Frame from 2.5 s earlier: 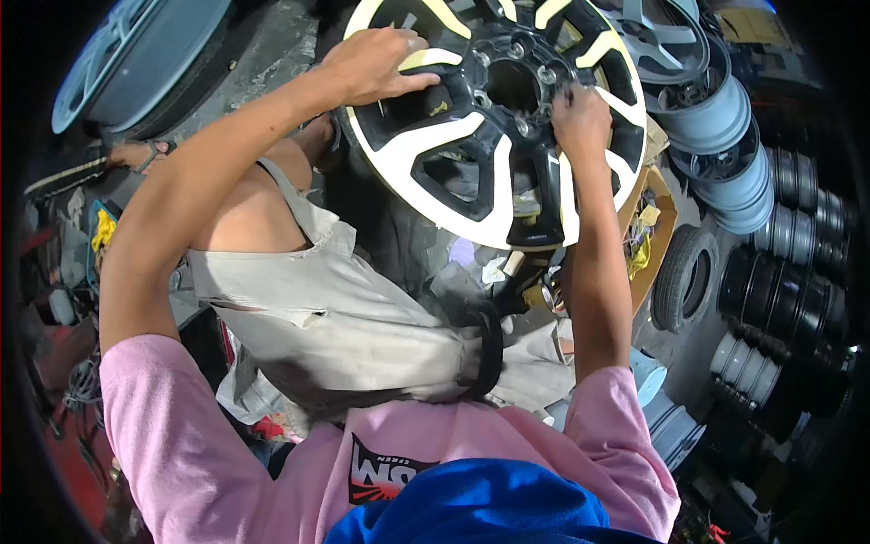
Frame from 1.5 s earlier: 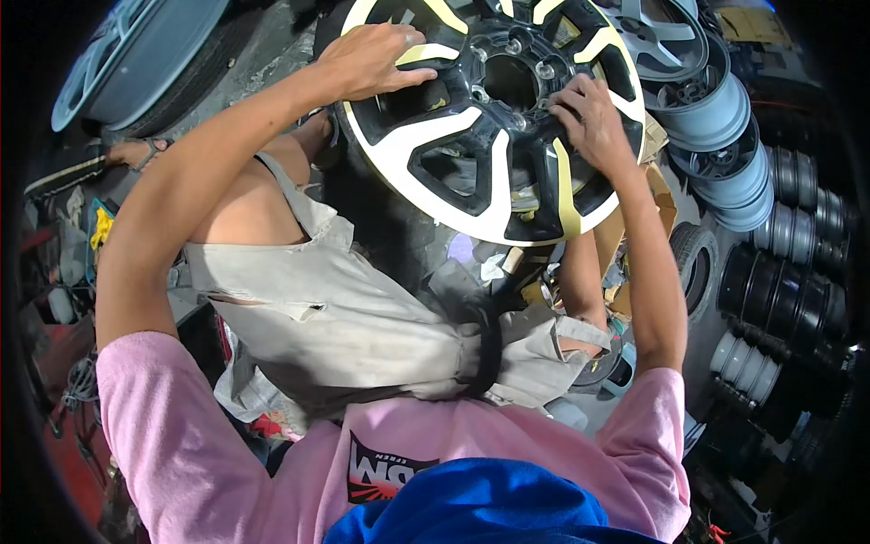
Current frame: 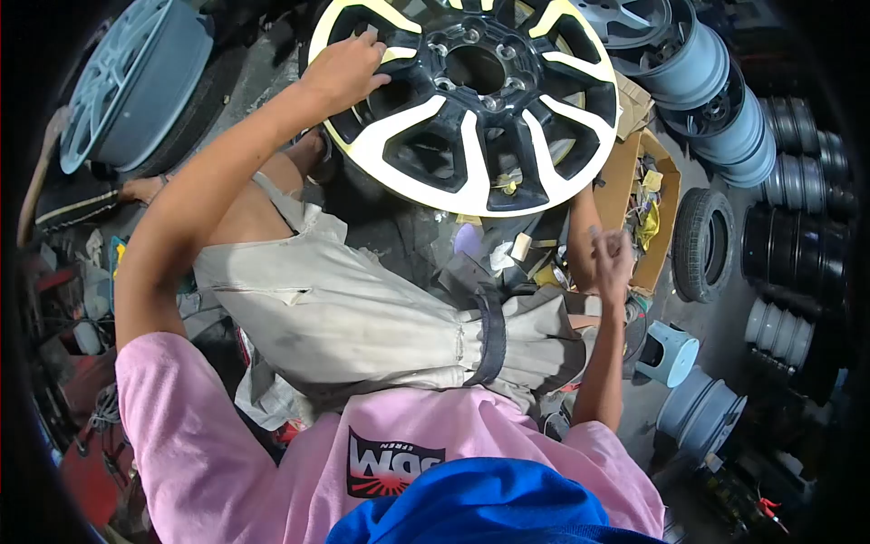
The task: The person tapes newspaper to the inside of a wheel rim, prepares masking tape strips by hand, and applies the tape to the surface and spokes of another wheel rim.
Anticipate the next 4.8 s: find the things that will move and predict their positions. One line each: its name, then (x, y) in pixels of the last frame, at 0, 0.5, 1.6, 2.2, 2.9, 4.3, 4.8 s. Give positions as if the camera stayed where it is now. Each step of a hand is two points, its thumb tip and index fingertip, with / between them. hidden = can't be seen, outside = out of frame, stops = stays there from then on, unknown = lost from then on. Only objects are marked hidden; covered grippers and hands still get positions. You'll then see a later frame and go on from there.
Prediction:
black wheel rim with yellow-taped spokes: (470, 76) (479, 78) (482, 70) (475, 71) (470, 75) (434, 78) (434, 81)
small gray piece of sandpaper: (594, 237) (549, 248) (533, 254) (530, 252) (527, 194) (512, 196) (491, 195)
left hand: (385, 77)/(375, 53) (512, 179)/(510, 164) (495, 237)/(540, 201) (493, 227)/(534, 196) (508, 182)/(508, 175) (497, 102)/(498, 97) (488, 101)/(484, 100)
right hand: (596, 235)/(602, 238) (546, 257)/(553, 263) (533, 253)/(534, 260) (533, 255)/(534, 251) (535, 211)/(531, 197) (520, 205)/(521, 204) (504, 210)/(496, 193)

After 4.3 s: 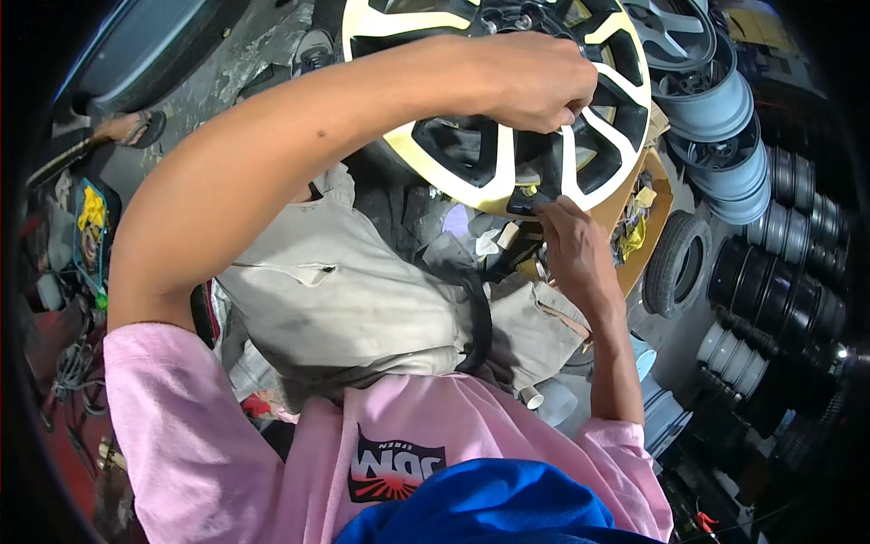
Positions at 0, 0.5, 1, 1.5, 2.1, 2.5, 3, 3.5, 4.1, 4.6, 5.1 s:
black wheel rim with yellow-taped spokes: (500, 65) (498, 67) (509, 67) (504, 67) (502, 66) (508, 65) (525, 80) (502, 78) (511, 76) (515, 73) (523, 75)
small gray piece of sandpaper: (538, 204) (520, 200) (529, 185) (525, 194) (552, 221) (529, 178) (555, 208) (478, 188) (477, 187) (479, 188) (488, 169)
left hand: (563, 114)/(562, 107) (551, 108)/(545, 105) (557, 131)/(546, 116) (551, 132)/(532, 116) (544, 130)/(527, 111) (535, 114)/(523, 103) (470, 142)/(460, 128) (448, 46)/(423, 42) (423, 30)/(407, 21) outside (408, 14)/(394, 9)
right hand: (546, 215)/(545, 213) (532, 219)/(526, 199) (529, 200)/(529, 203) (527, 207)/(532, 214) (572, 222)/(575, 225) (541, 181)/(536, 190) (563, 221)/(552, 209) (480, 204)/(484, 180) (481, 210)/(482, 186) (484, 218)/(484, 192) (493, 197)/(495, 167)

